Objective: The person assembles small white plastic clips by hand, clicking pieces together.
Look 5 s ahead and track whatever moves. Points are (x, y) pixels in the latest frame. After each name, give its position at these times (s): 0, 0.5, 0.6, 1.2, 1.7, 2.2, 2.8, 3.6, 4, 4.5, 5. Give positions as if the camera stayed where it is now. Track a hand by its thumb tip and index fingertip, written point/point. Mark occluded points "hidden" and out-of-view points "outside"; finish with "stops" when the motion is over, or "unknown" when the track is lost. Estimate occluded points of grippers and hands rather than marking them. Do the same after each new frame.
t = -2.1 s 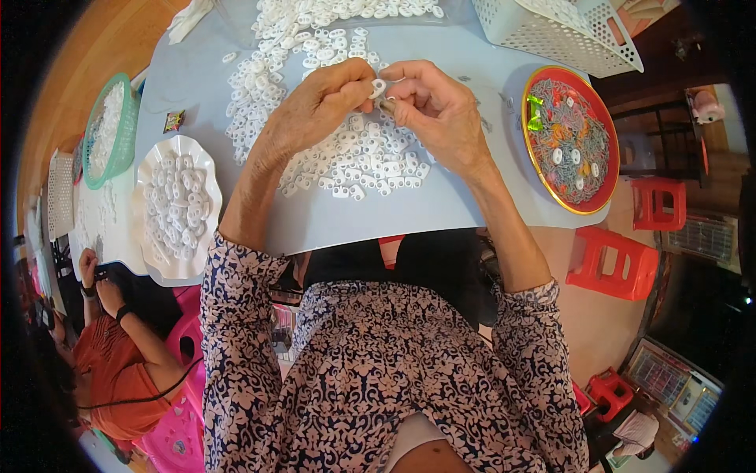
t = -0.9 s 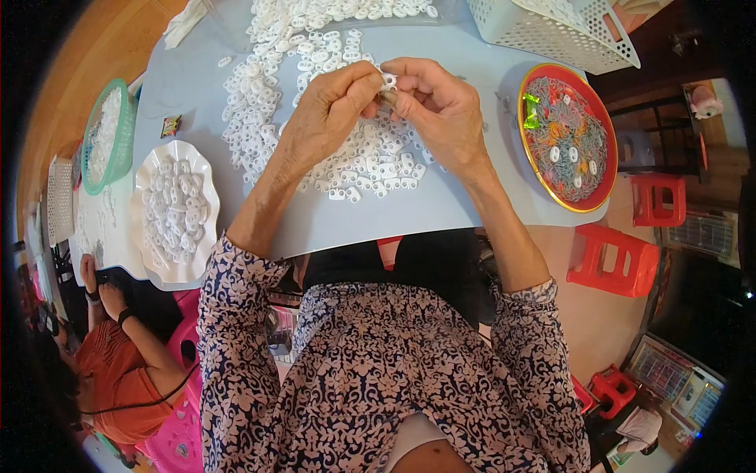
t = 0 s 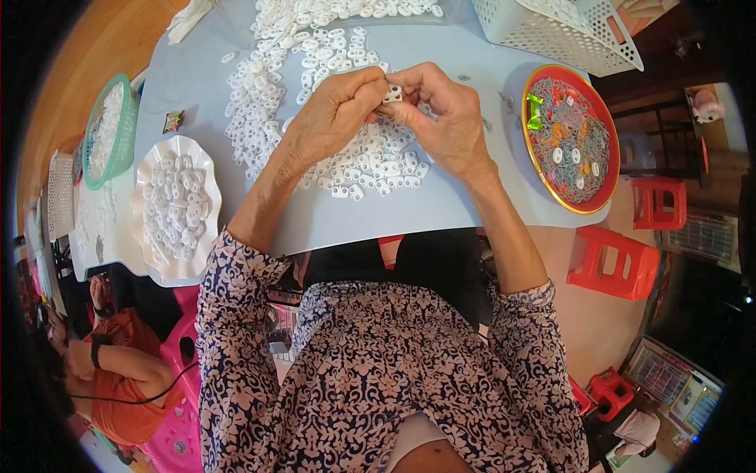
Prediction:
small white plastic clip: (393, 93) (398, 96) (399, 98) (399, 87) (461, 14) hidden hidden hidden hidden hidden hidden
left hand: (381, 81)/(373, 106) (386, 85)/(377, 108) (388, 85)/(381, 109) (389, 89)/(379, 105) (363, 71)/(369, 79) (330, 50)/(347, 58) (364, 67)/(371, 78) (372, 77)/(377, 90) (373, 78)/(377, 90) (349, 56)/(357, 68) (325, 71)/(327, 72)
right hand: (387, 106)/(395, 87) (391, 106)/(402, 93) (392, 107)/(404, 95) (409, 87)/(398, 78) (475, 21)/(471, 15) (464, 41)/(460, 38) (457, 80)/(458, 77) (459, 87)/(457, 84) (465, 81)/(466, 80) (458, 79)/(463, 78) (399, 86)/(396, 75)

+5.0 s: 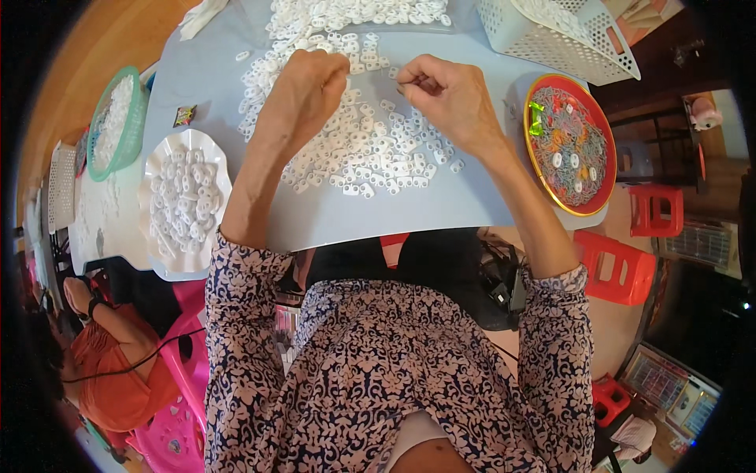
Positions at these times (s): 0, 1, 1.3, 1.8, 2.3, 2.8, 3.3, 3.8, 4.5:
small white plastic clip half: hidden hidden (392, 76) (400, 84) (401, 82) (407, 83) (403, 78) (411, 76) (405, 79)
left hand: (338, 71)/(340, 72) (378, 104)/(379, 98) (386, 82)/(387, 87) (394, 83)/(398, 90) (397, 83)/(400, 90) (404, 90)/(404, 94) (387, 73)/(398, 79) (343, 95)/(342, 94) (361, 100)/(355, 94)

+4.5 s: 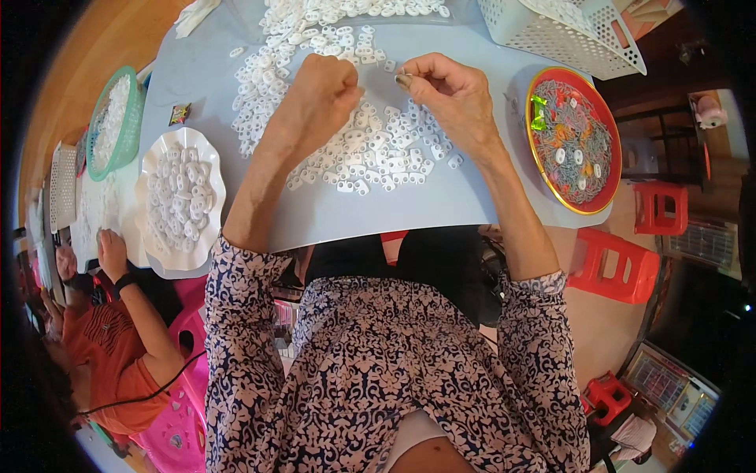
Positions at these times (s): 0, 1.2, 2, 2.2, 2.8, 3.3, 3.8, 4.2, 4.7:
small white plastic clip half: (402, 73) (398, 76) (396, 80) (397, 79) (392, 79) (397, 86) (400, 90) (403, 78) hidden
left hand: (357, 95)/(351, 89) (388, 78)/(392, 92) (375, 66)/(387, 87) (377, 70)/(388, 88) (375, 71)/(382, 93) (378, 79)/(378, 99) (386, 84)/(382, 106) (391, 79)/(389, 97) (317, 41)/(337, 44)
right hand: (403, 82)/(402, 76) (405, 76)/(400, 70) (403, 84)/(402, 67) (404, 82)/(403, 63) (394, 89)/(392, 62) (389, 100)/(396, 79) (395, 100)/(404, 88) (410, 78)/(402, 72) outside

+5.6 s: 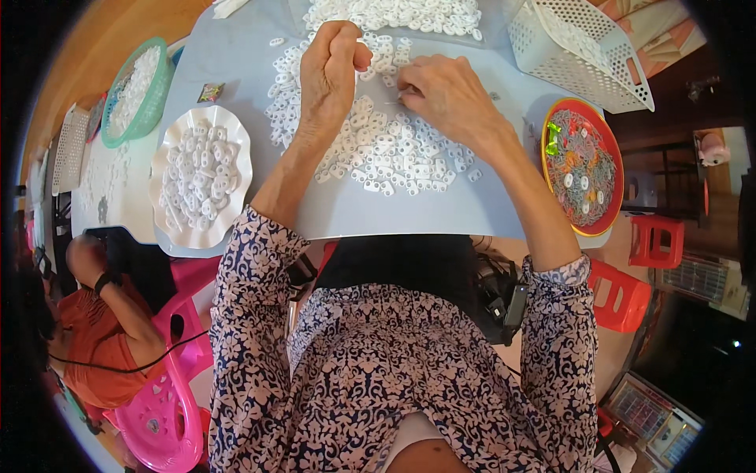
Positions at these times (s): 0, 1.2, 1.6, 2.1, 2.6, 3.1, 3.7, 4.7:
small white plastic clip half: hidden (420, 74) (415, 79) (422, 73) (419, 72) (407, 77) (409, 84) (422, 94)
left hand: (348, 32)/(361, 38) (407, 76)/(414, 94) (403, 73)/(412, 96) (402, 64)/(417, 87) (409, 71)/(421, 82) (401, 82)/(412, 85) (403, 87)/(412, 96) (416, 96)/(422, 108)
right hand: (407, 96)/(406, 87) (433, 80)/(426, 65) (426, 83)/(425, 75) (432, 72)/(427, 75) (434, 73)/(427, 66) (497, 87)/(494, 84) (486, 114)/(487, 111) (434, 92)/(431, 78)

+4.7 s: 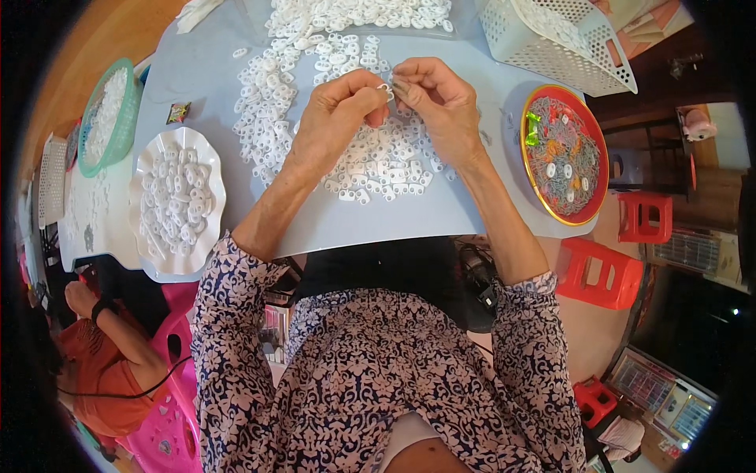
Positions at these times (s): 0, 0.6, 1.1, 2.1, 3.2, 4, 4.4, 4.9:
small white plastic clip half: (385, 91) (383, 95) (389, 95) (398, 96) (411, 83) (406, 86) (402, 88) (402, 94)
left hand: (379, 94)/(386, 106) (378, 96)/(381, 109) (386, 99)/(387, 113) (390, 103)/(393, 115) (381, 103)/(380, 93) (382, 86)/(389, 83) (377, 88)/(384, 83) (384, 82)/(394, 81)
right hand: (398, 87)/(394, 72) (398, 90)/(397, 74) (402, 91)/(399, 87) (407, 89)/(403, 95) (415, 85)/(411, 85) (417, 80)/(404, 79) (409, 87)/(399, 82) (414, 91)/(404, 89)

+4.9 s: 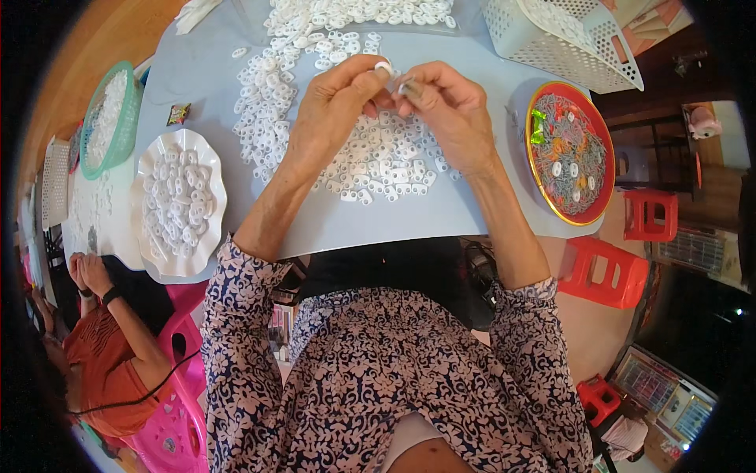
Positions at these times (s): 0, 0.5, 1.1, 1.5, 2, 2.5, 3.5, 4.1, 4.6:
small white plastic clip half: (402, 89) (392, 88) (385, 95) (387, 94) (392, 91) (390, 88) (396, 91) (405, 97) (395, 81)
white oval plastic clip half: (383, 67) (386, 70) (385, 69) (387, 75) (391, 76) (391, 74) (395, 87) hidden hidden
left hand: (383, 76)/(394, 75) (371, 68)/(385, 75) (369, 70)/(385, 87) (373, 78)/(385, 92) (380, 81)/(384, 99) (378, 73)/(389, 84) (378, 85)/(379, 106) (387, 96)/(385, 118) (381, 94)/(383, 106)
right hand: (414, 85)/(404, 83) (401, 86)/(391, 83) (398, 96)/(397, 78) (401, 96)/(399, 78) (404, 91)/(404, 72) (403, 91)/(406, 71) (387, 107)/(396, 77) (394, 106)/(404, 90) (408, 86)/(399, 82)

